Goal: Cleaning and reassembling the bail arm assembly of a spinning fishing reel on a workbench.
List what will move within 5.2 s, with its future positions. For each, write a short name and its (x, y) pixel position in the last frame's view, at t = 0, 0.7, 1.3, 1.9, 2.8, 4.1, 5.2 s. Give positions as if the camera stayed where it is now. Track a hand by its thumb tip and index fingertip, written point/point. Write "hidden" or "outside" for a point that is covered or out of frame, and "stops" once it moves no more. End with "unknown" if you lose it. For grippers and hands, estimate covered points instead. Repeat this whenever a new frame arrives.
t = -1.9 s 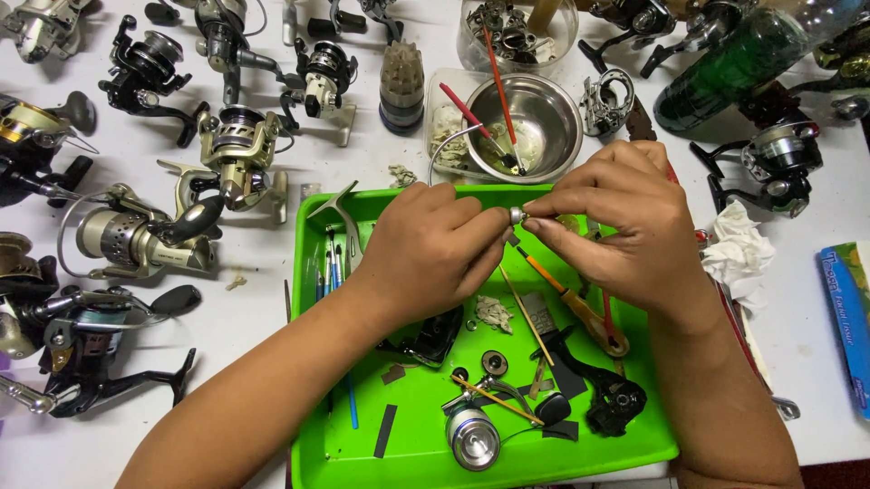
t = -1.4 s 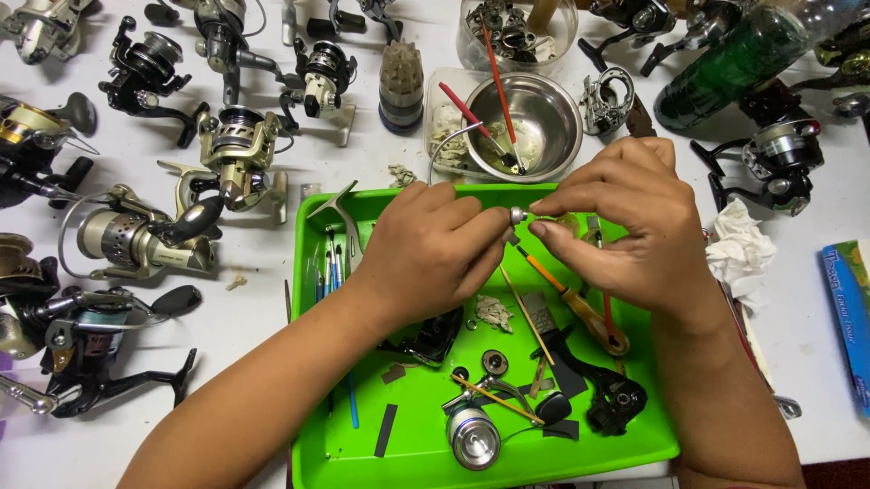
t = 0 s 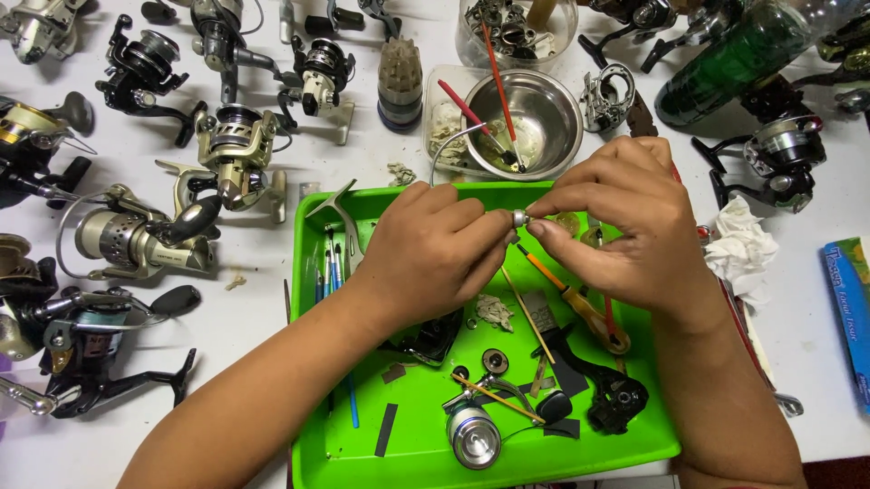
curved silver bail wire: (443, 143) (447, 189) (451, 230) (456, 220) (449, 222) hidden hidden
left hand: (507, 233)/(493, 231) (490, 208)/(493, 197) (396, 202)/(422, 205) (410, 182)/(417, 176) (404, 216)/(407, 204) (574, 274)/(608, 230) (560, 261)/(574, 239)
right hand: (531, 213)/(535, 215) (553, 187)/(547, 186) (510, 227)/(503, 183) (498, 191)/(485, 184) (484, 212)/(479, 191) (592, 247)/(564, 234) (567, 257)/(554, 246)

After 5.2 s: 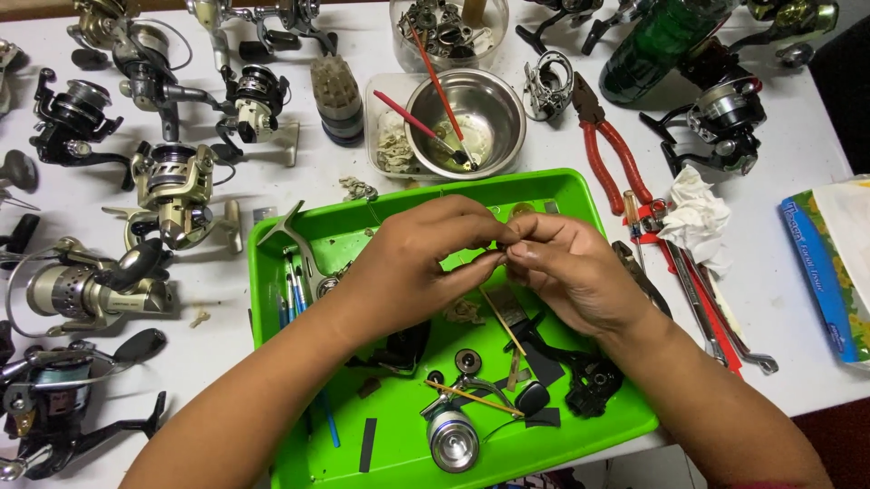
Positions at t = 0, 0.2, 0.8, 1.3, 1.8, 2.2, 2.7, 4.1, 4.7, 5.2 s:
small metal line roller: (499, 246) (497, 245) (473, 233) (438, 195) (340, 205) (360, 228) (435, 195) (483, 209) stops
pink-handled paintbrush: (567, 277) (567, 277) (567, 277) (567, 277) (567, 277) (567, 277) (567, 277) (621, 249) (645, 234) (616, 233)
left hand: (502, 257)/(510, 234) (497, 254)/(503, 238) (471, 248)/(466, 229) (440, 211)/(443, 188) (339, 217)/(348, 196) (362, 239)/(370, 223) (439, 208)/(440, 184) (481, 219)/(493, 197) (476, 218)/(484, 195) (480, 228)/(480, 205)
right hand: (515, 250)/(504, 241) (519, 244)/(504, 239) (567, 245)/(558, 218) (542, 241)/(536, 228) (383, 179)/(381, 173) (388, 159)/(395, 158) (593, 275)/(566, 259) (597, 236)/(601, 240) (615, 225)/(621, 227) (589, 228)/(588, 226)

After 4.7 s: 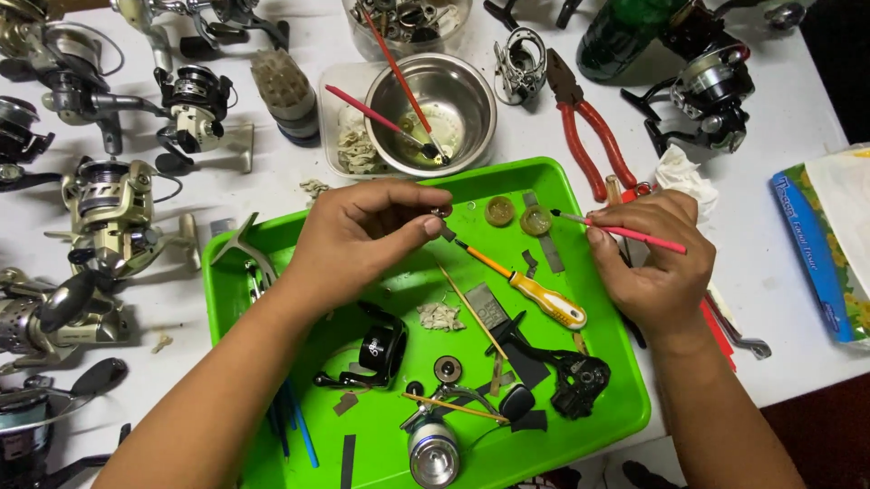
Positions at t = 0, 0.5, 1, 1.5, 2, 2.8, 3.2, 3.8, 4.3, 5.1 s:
pink-handled paintbrush: (621, 231) (592, 229) (594, 222) (654, 223) (571, 205) (551, 228) (552, 225) (561, 224) (557, 225) (549, 233)
left hand: (438, 226)/(445, 200) (442, 236)/(442, 210) (436, 227)/(444, 205) (426, 214)/(440, 198) (421, 214)/(436, 195) (426, 221)/(434, 197) (427, 228)/(435, 203) stops
right hand: (590, 222)/(596, 223) (564, 224)/(563, 222) (564, 221)/(563, 218) (594, 220)/(604, 210) (510, 213)/(522, 200) (497, 227)/(501, 218) (499, 225)/(502, 216) (503, 228)/(509, 218) (502, 223)/(505, 216) (496, 232)/(497, 223)

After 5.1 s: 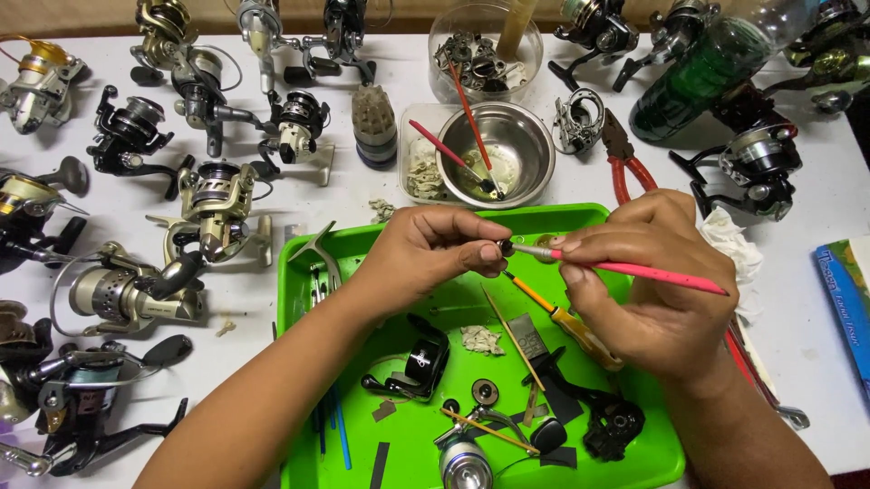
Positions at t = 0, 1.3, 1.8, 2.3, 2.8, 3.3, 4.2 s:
left hand: (496, 253)/(507, 235) (478, 239)/(490, 222) (488, 247)/(491, 230) (492, 254)/(494, 235) stops
right hand: (566, 262)/(568, 253) (580, 254)/(589, 245) (562, 257)/(567, 252) stops

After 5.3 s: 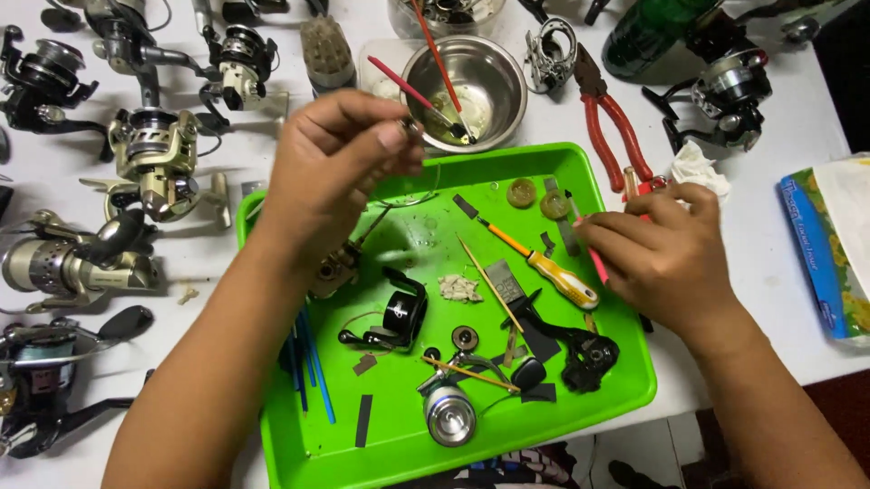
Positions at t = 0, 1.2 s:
curved silver bail wire: (406, 202) (385, 208)
small metal line roller: (411, 128) (271, 115)
pink-handled paintbrush: (591, 249) (541, 255)
left hand: (402, 138)/(402, 118) (266, 127)/(263, 114)
right hand: (584, 227)/(580, 230) (365, 157)/(361, 153)

